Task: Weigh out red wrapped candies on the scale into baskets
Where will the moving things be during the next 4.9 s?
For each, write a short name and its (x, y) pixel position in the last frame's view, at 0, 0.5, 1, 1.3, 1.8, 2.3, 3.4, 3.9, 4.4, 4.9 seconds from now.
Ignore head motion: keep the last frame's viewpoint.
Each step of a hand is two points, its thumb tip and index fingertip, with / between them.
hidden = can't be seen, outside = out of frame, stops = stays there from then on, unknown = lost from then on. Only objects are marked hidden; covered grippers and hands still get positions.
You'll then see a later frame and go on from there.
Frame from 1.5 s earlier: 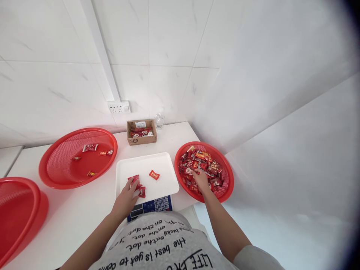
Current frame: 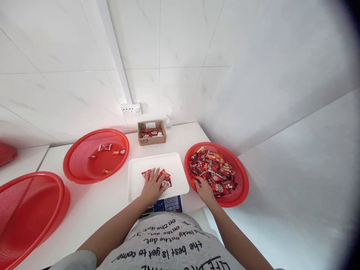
small orange-red candy: (165, 174) (163, 171) (161, 169) (155, 162) (155, 163) (155, 163) hidden hidden hidden hidden
red candy with white emblem: (146, 174) (145, 173) hidden hidden hidden hidden (161, 167) stops
left hand: (167, 187)/(166, 174) (167, 179)/(165, 168) (158, 177)/(159, 167) (159, 174)/(155, 163) (164, 184)/(160, 167) (164, 183)/(167, 172) (166, 181)/(163, 168) (166, 184)/(165, 169) (167, 185)/(166, 171) (165, 184)/(162, 172)

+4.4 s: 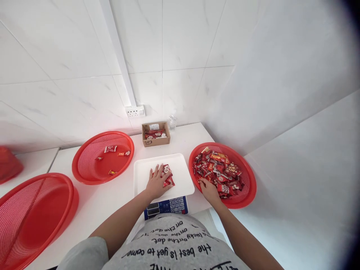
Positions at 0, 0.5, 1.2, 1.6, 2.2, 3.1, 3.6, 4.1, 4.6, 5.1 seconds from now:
red plastic basket: (103, 157) (103, 157) (103, 157) (103, 157) (103, 157) (106, 155) (94, 159) (14, 220) stops
red plastic basket: (35, 219) (35, 219) (35, 219) (35, 219) (35, 219) (35, 219) (35, 219) (71, 219) (73, 206) (92, 176)
red candy with white emblem: (166, 169) (166, 168) (162, 169) (162, 168) (159, 171) stops
left hand: (172, 185)/(170, 171) (170, 184)/(167, 172) (174, 181)/(169, 170) (173, 194)/(176, 178) (156, 171)/(151, 160) (106, 180)/(101, 178) (59, 177)/(75, 176) (112, 184)/(102, 178) (123, 186)/(118, 171) (118, 188)/(122, 173)

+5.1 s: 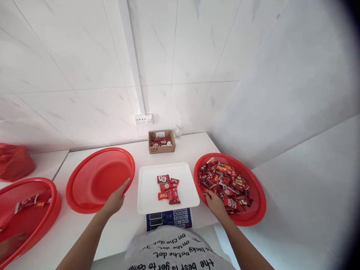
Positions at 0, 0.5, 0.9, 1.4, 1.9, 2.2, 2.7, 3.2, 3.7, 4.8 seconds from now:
red plastic basket: (101, 179) (108, 173) stops
small orange-red candy: (163, 196) (165, 195) (153, 190) (139, 184) (124, 178) stops
red candy with white emblem: (163, 178) (165, 179) (164, 179) (125, 165) (112, 166) stops
large red wrapped candy: (174, 197) (174, 197) (174, 197) (174, 197) (176, 195) (164, 193) (144, 189) (125, 185) stops
left hand: (123, 193)/(127, 178) (168, 203)/(169, 181) (163, 184)/(168, 180) (130, 167)/(126, 162) (183, 201)/(182, 183) (178, 195)/(177, 188) (130, 171)/(122, 165) (155, 188)/(150, 175) (169, 194)/(165, 182) (179, 203)/(174, 189)
right hand: (206, 194)/(202, 192) (207, 194)/(202, 192) (207, 193)/(203, 191) (206, 194)/(202, 191) (207, 193)/(202, 191) (207, 194)/(202, 191) (205, 193)/(200, 191) (214, 190)/(210, 178) (209, 184)/(207, 173) (197, 183)/(191, 173)

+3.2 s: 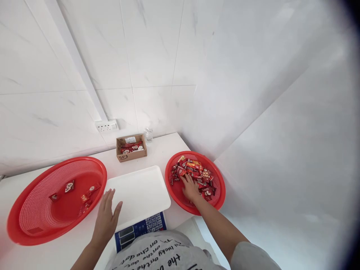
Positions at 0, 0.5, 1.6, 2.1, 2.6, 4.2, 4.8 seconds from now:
small red patterned candy: hidden hidden (153, 184) (141, 188) stops
dark red wrapped candy: hidden hidden (152, 195) (143, 208) stops
left hand: (120, 203)/(115, 189) (137, 205)/(133, 193) (149, 212)/(144, 198) (147, 215)/(143, 200) (141, 214)/(139, 201) (141, 215)/(141, 200) (139, 215)/(141, 203)
right hand: (185, 189)/(181, 177) (180, 183)/(179, 173) (164, 187)/(160, 178) unknown

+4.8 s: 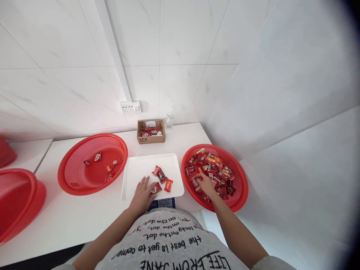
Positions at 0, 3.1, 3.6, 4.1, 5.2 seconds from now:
orange-red candy with yellow lettering: (168, 185) (168, 185) (168, 185) (168, 185) (167, 174)

